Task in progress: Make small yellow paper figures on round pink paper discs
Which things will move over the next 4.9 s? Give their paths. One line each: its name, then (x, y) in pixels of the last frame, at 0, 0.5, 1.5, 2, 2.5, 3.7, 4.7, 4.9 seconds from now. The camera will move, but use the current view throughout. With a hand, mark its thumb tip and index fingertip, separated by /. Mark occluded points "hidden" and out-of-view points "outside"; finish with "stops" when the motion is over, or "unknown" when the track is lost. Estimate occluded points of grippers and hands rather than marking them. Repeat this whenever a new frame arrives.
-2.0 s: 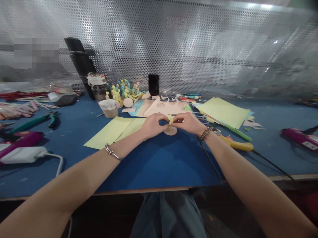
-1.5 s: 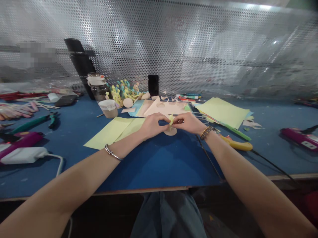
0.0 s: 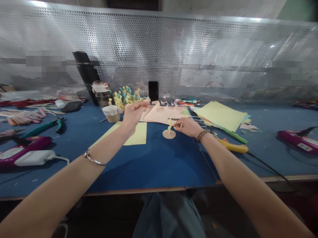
small rolled yellow paper piece: (175, 128) (171, 119) (165, 120) stops
left hand: (147, 109)/(150, 106) (163, 118)/(164, 114) (163, 120)/(166, 117) (164, 123)/(164, 119) (162, 119)/(162, 115) (164, 122)/(162, 120) (161, 118)/(162, 118) (162, 122)/(163, 119)
right hand: (175, 128)/(173, 127) (172, 117)/(170, 113) (167, 122)/(164, 118) (167, 123)/(164, 122) (167, 121)/(166, 120) stops

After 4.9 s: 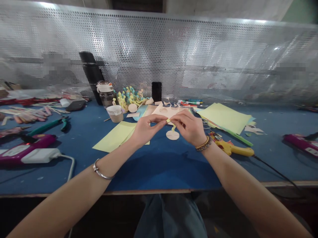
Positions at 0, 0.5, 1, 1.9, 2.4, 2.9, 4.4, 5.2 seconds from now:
small rolled yellow paper piece: (168, 121) (168, 121) (168, 121) (163, 121) (168, 121) (167, 120) (160, 115) (157, 116)
yellow hot glue gun: (231, 148) (231, 148) (231, 148) (231, 148) (231, 148) (231, 148) (231, 148) (215, 139)
left hand: (167, 122)/(168, 119) (165, 121)/(167, 120) (166, 122)/(167, 122) (163, 121)/(164, 120) (164, 122)/(165, 122) (163, 122)/(165, 122) (159, 117)/(162, 113) (155, 115)/(159, 114)
right hand: (173, 120)/(170, 120) (172, 121)/(170, 121) (172, 122)/(171, 122) (174, 121)/(171, 120) (172, 122)/(170, 122) (172, 122)/(169, 121) (221, 110)/(214, 109) (223, 131)/(210, 120)

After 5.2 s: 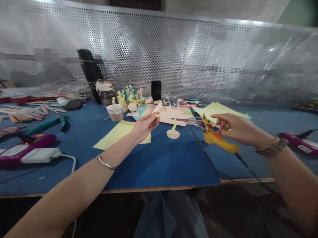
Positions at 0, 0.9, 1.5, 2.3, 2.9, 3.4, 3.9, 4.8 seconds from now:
yellow hot glue gun: (215, 138) (206, 152) (202, 136) (194, 101) (193, 110) (189, 117) stops
right hand: (222, 130)/(210, 119) (209, 164)/(223, 165) unknown

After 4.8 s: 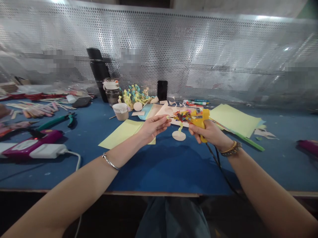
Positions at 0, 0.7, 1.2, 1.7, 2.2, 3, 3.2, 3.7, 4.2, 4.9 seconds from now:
small rolled yellow paper piece: (168, 117) (168, 117) (168, 117) (168, 117) (168, 118) (168, 117) (169, 117) (170, 118) (172, 120) (177, 121)
yellow hot glue gun: (197, 120) (197, 119) (197, 119) (194, 120) (192, 123) (225, 138) (232, 142) (252, 155) stops
left hand: (167, 118)/(168, 116) (167, 118)/(168, 117) (167, 119)/(168, 117) (167, 118)/(168, 118) (167, 118)/(168, 118) (166, 117)/(166, 117) (167, 117)/(167, 118) (169, 118)/(169, 119) (172, 119)/(173, 122) (176, 121)/(178, 123)
right hand: (188, 125)/(192, 133) (188, 126)/(194, 134) (188, 126)/(194, 134) (185, 128)/(188, 130) (185, 130)/(187, 125) unknown

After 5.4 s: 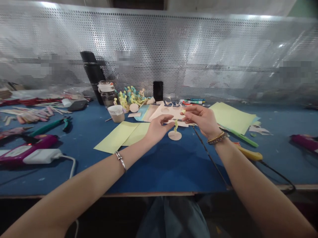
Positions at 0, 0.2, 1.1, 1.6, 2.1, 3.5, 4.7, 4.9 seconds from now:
small rolled yellow paper piece: (184, 112) (184, 112) (183, 113) (182, 115) (180, 117) (178, 120) stops
right hand: (184, 113)/(183, 110) (184, 113)/(183, 110) (184, 115)/(183, 112) (181, 118)/(182, 115) (179, 119)/(180, 117) (178, 124)/(180, 119) stops

